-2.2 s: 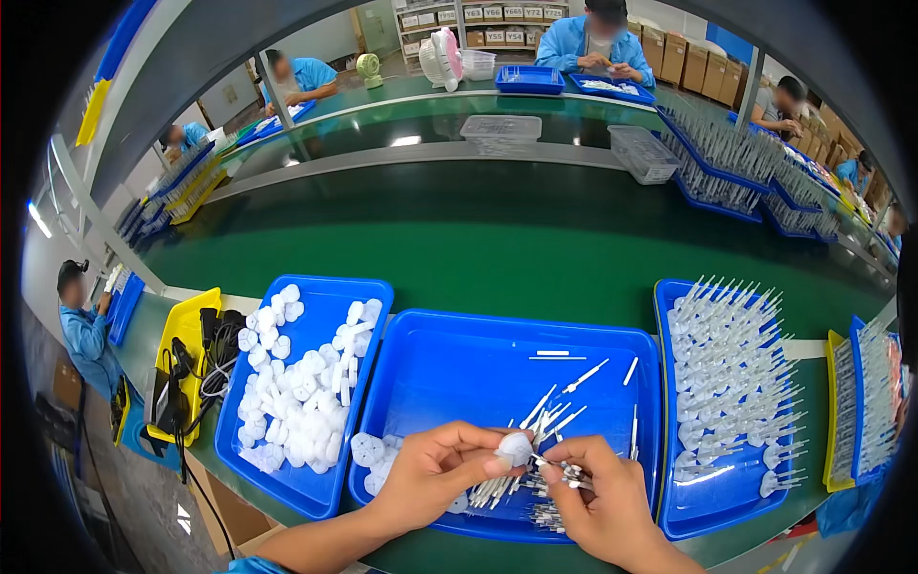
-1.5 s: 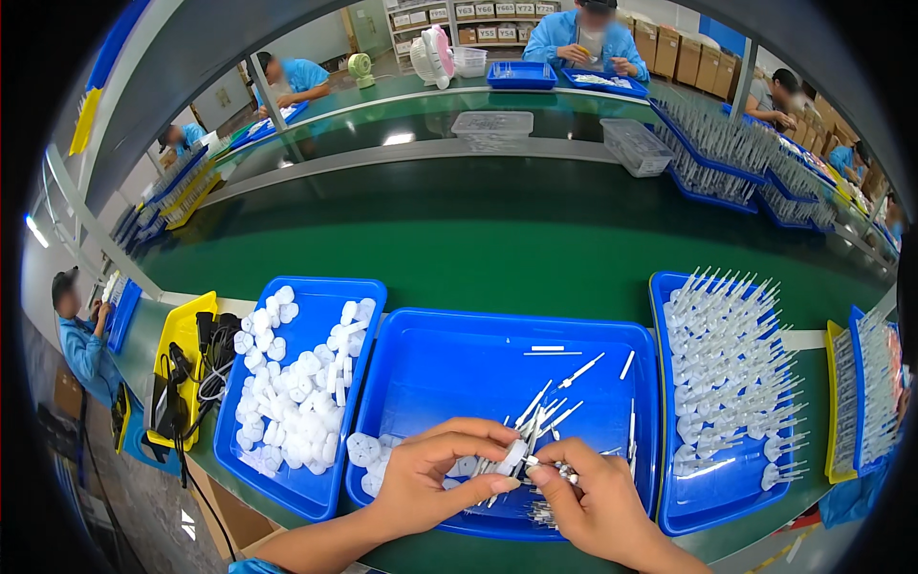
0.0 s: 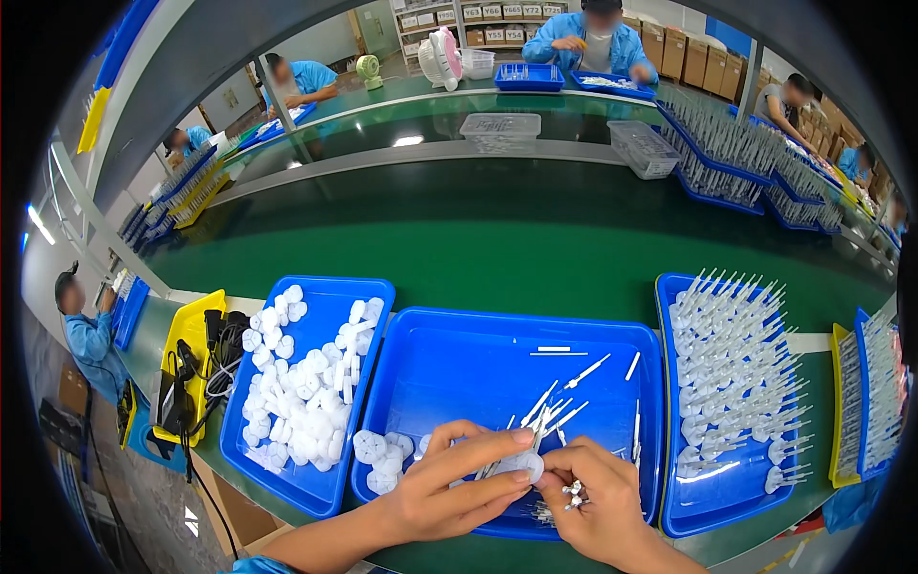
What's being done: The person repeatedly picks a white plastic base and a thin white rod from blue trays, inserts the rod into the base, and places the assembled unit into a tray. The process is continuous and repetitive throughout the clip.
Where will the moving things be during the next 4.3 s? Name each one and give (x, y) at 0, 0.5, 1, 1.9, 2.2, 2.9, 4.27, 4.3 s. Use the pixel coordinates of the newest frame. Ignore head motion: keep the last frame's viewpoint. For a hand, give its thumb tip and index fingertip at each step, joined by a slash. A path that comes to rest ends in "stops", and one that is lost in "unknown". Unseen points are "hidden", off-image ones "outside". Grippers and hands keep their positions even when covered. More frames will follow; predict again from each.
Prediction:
white plastic base: (522, 466) (523, 463) (519, 468) (523, 469) (521, 463) (526, 462) (472, 439) (477, 441)
bunch of thin white rods: (572, 492) (569, 496) (570, 496) (571, 495) (570, 494) (563, 491) (514, 459) (518, 458)
left hand: (513, 489)/(530, 473) (510, 482)/(521, 460) (495, 463)/(504, 442) (520, 493)/(521, 456) (516, 491)/(528, 472) (516, 484)/(524, 453) (453, 445)/(462, 428) (458, 449)/(466, 430)
right hand: (537, 477)/(540, 466) (543, 477)/(541, 461) (543, 479)/(544, 462) (546, 476)/(545, 462) (545, 478)/(544, 459) (540, 480)/(542, 466) (523, 464)/(519, 443) (522, 466)/(515, 439)

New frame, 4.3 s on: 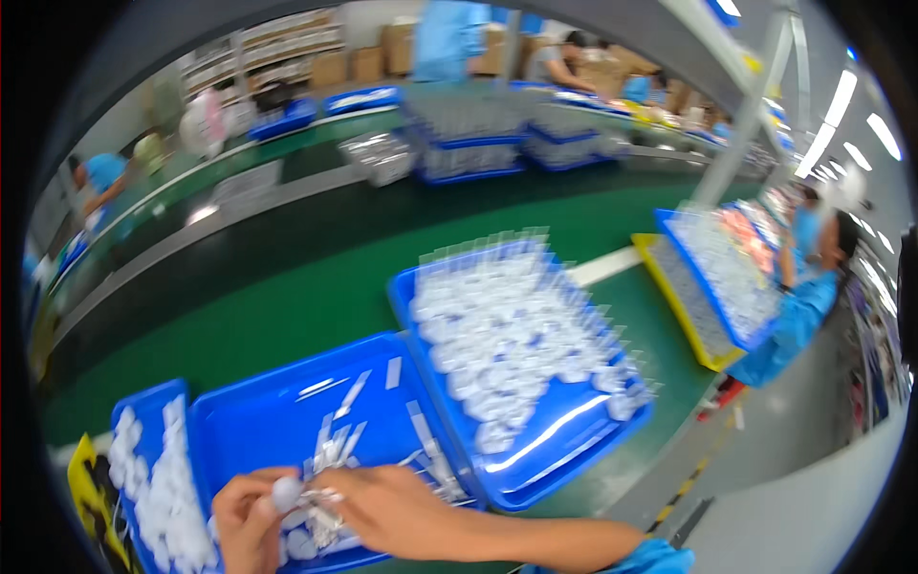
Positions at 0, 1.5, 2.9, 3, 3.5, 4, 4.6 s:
white plastic base: (285, 494) (324, 504) (323, 510) (320, 509) (299, 480) (316, 492) (320, 497)
bunch of thin white rods: (324, 497) (367, 497) (374, 511) (371, 512) (352, 496) (354, 494) (365, 503)
left hand: (271, 506)/(274, 487) (323, 526)/(318, 504) (341, 533)/(324, 511) (342, 531)/(324, 502) (284, 487)/(291, 462) (305, 504)/(308, 493) (323, 521)/(311, 498)
right hand: (332, 503)/(313, 482) (350, 514)/(351, 503) (340, 512)/(338, 507) (337, 510)/(335, 505) (349, 503)/(338, 493) (343, 497)/(333, 487) (344, 515)/(347, 504)

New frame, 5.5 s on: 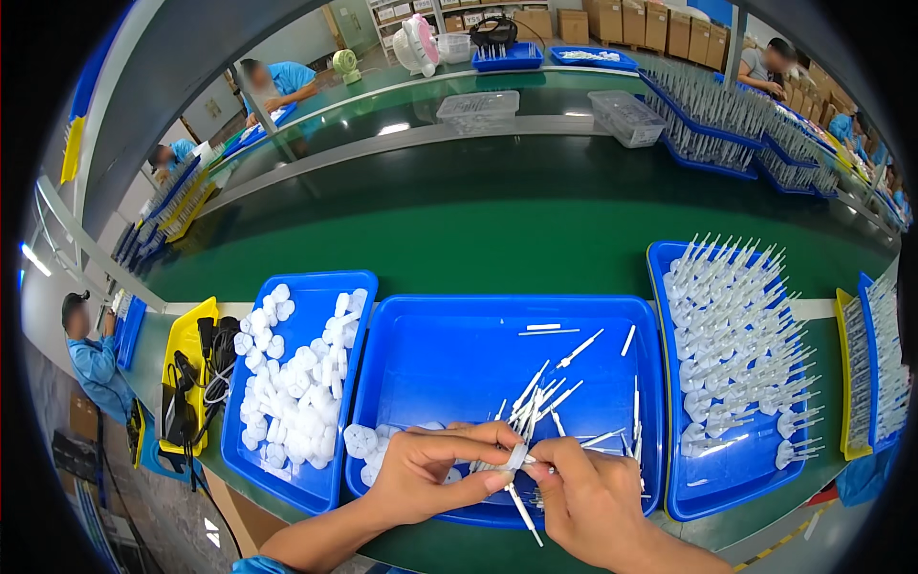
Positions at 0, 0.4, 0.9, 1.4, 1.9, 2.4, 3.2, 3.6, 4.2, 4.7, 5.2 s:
white plastic base: (516, 458) (512, 454) (479, 454) (473, 424) (521, 466) (745, 431) hidden hidden hidden hidden hidden
white plastic base: hidden hidden hidden hidden hidden (446, 449) (459, 405) (488, 437) (498, 429) (505, 448) (515, 459)
bunch of thin white rods: (545, 466) (562, 469) (522, 472) (557, 437) (699, 451) (775, 448) (732, 479) (552, 447) (533, 446) (529, 455) (531, 462)
left hand: (501, 485)/(513, 459) (511, 480)/(512, 435) (478, 478)/(473, 443) (452, 406)/(470, 411) (491, 473)/(508, 463) (448, 473)/(451, 437) (431, 403)/(459, 372) (480, 453)/(503, 409) (480, 440)/(496, 412) (493, 475)/(500, 446) (499, 486)/(510, 458)
right hand: (535, 478)/(534, 459) (533, 463)/(537, 449) (517, 473)/(512, 448) (554, 448)/(549, 426) (538, 506)/(535, 475) (759, 439)/(759, 441) (712, 487)/(721, 461) (556, 460)/(547, 436) (531, 453)/(531, 438) (529, 471)/(534, 456) (532, 472)/(537, 462)

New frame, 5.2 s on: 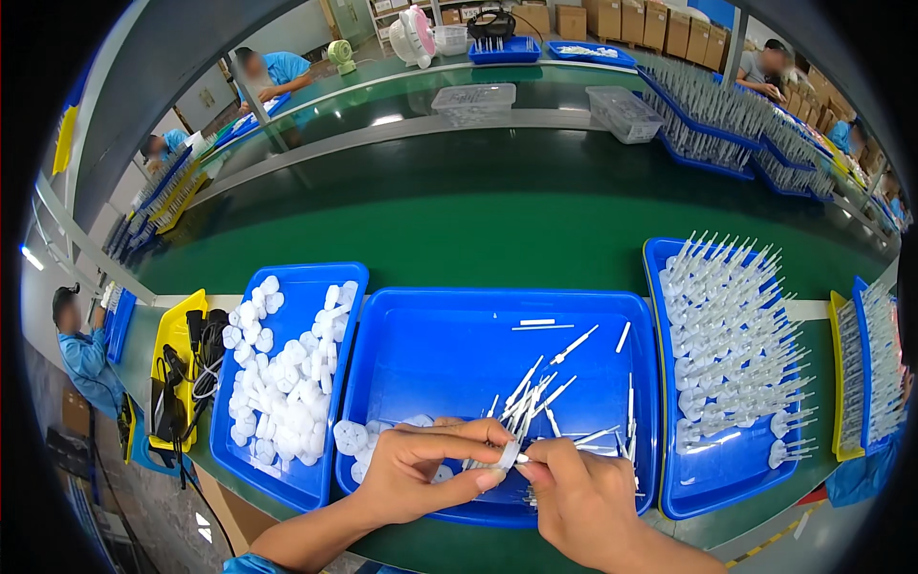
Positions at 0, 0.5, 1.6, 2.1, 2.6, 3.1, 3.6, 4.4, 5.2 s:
white plastic base: (509, 456) (498, 445) (498, 457) (498, 448) (502, 455) (464, 402) (491, 427) (468, 437) (454, 435)
left hand: (493, 484)/(505, 456) (501, 476)/(503, 436) (492, 476)/(506, 466) (499, 473)/(519, 446) (502, 483)/(505, 457) (450, 403)/(468, 381) (473, 436)/(479, 424) (464, 456)/(451, 434) (447, 450)/(441, 431)
right hand: (527, 469)/(531, 460) (526, 456)/(524, 440) (526, 468)/(522, 457) (524, 468)/(523, 461) (524, 471)/(522, 457) (585, 397)/(585, 392) (523, 445)/(518, 423) (500, 449)/(509, 432) (492, 449)/(509, 440)

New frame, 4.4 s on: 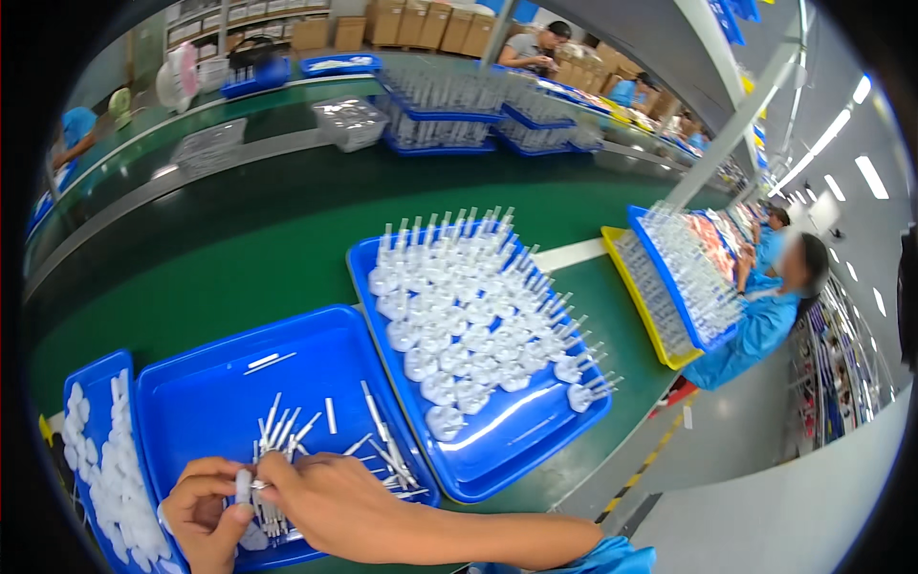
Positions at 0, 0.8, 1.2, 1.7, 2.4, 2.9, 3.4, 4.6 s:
white plastic base: (244, 488) (237, 489) (241, 491) (243, 488) (256, 488) (262, 488) (180, 457) (238, 471)
bunch of thin white rods: hidden hidden hidden hidden (263, 440) (263, 440) (263, 485) (293, 435)
left hand: (246, 507)/(232, 490) (237, 505)/(228, 489) (240, 505)/(235, 492) (246, 507)/(235, 485) (275, 517)/(246, 487) (275, 508)/(260, 488) (177, 469)/(153, 424) (215, 473)/(231, 466)
right hand: (274, 491)/(275, 473) (271, 493)/(278, 480) (278, 502)/(274, 481) (282, 500)/(272, 478) (285, 493)/(271, 479) (287, 491)/(274, 480) (280, 458)/(252, 450) (305, 443)/(310, 436)

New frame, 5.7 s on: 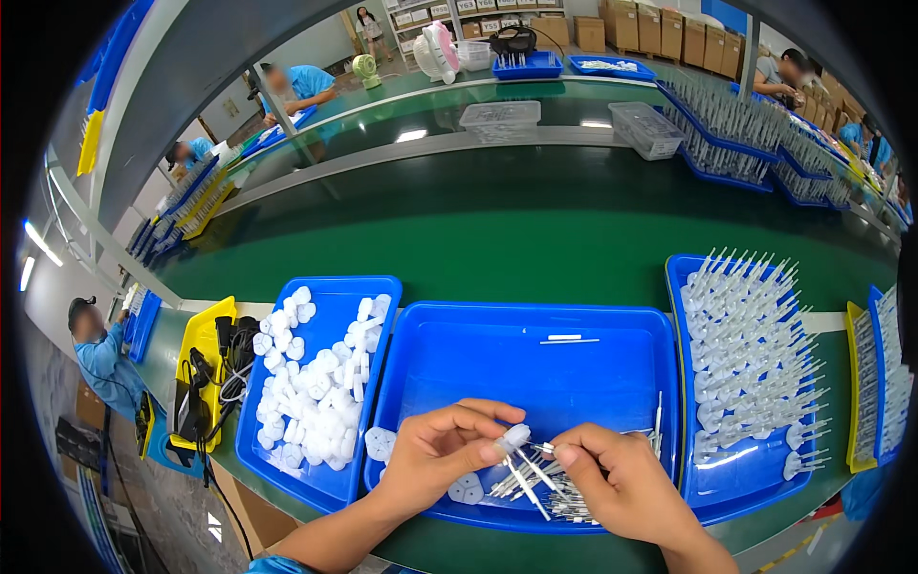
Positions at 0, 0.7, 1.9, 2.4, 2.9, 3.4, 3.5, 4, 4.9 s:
white plastic base: (514, 438) (521, 457) (516, 452) (431, 410) (473, 401) (527, 446) (545, 465) (773, 443) hidden
white plastic base: hidden hidden hidden hidden hidden hidden hidden (452, 482) (518, 435)
bunch of thin white rods: (552, 451) (544, 463) hidden hidden (551, 406) (556, 476) (571, 500) (791, 460) (549, 459)
left hand: (498, 454)/(504, 434) (505, 477)/(518, 456) (514, 476)/(523, 455) (413, 393)/(411, 371) (457, 408)/(468, 401) (506, 461)/(519, 448) (499, 497)/(508, 468) (455, 496)/(453, 472) (495, 443)/(510, 426)
right hand: (562, 453)/(557, 458) (543, 473)/(550, 468) (540, 463)/(535, 449) (541, 444)/(539, 430) (570, 431)/(561, 403) (539, 477)/(544, 452) (571, 499)/(568, 483) (783, 458)/(783, 453) (557, 472)/(553, 448)

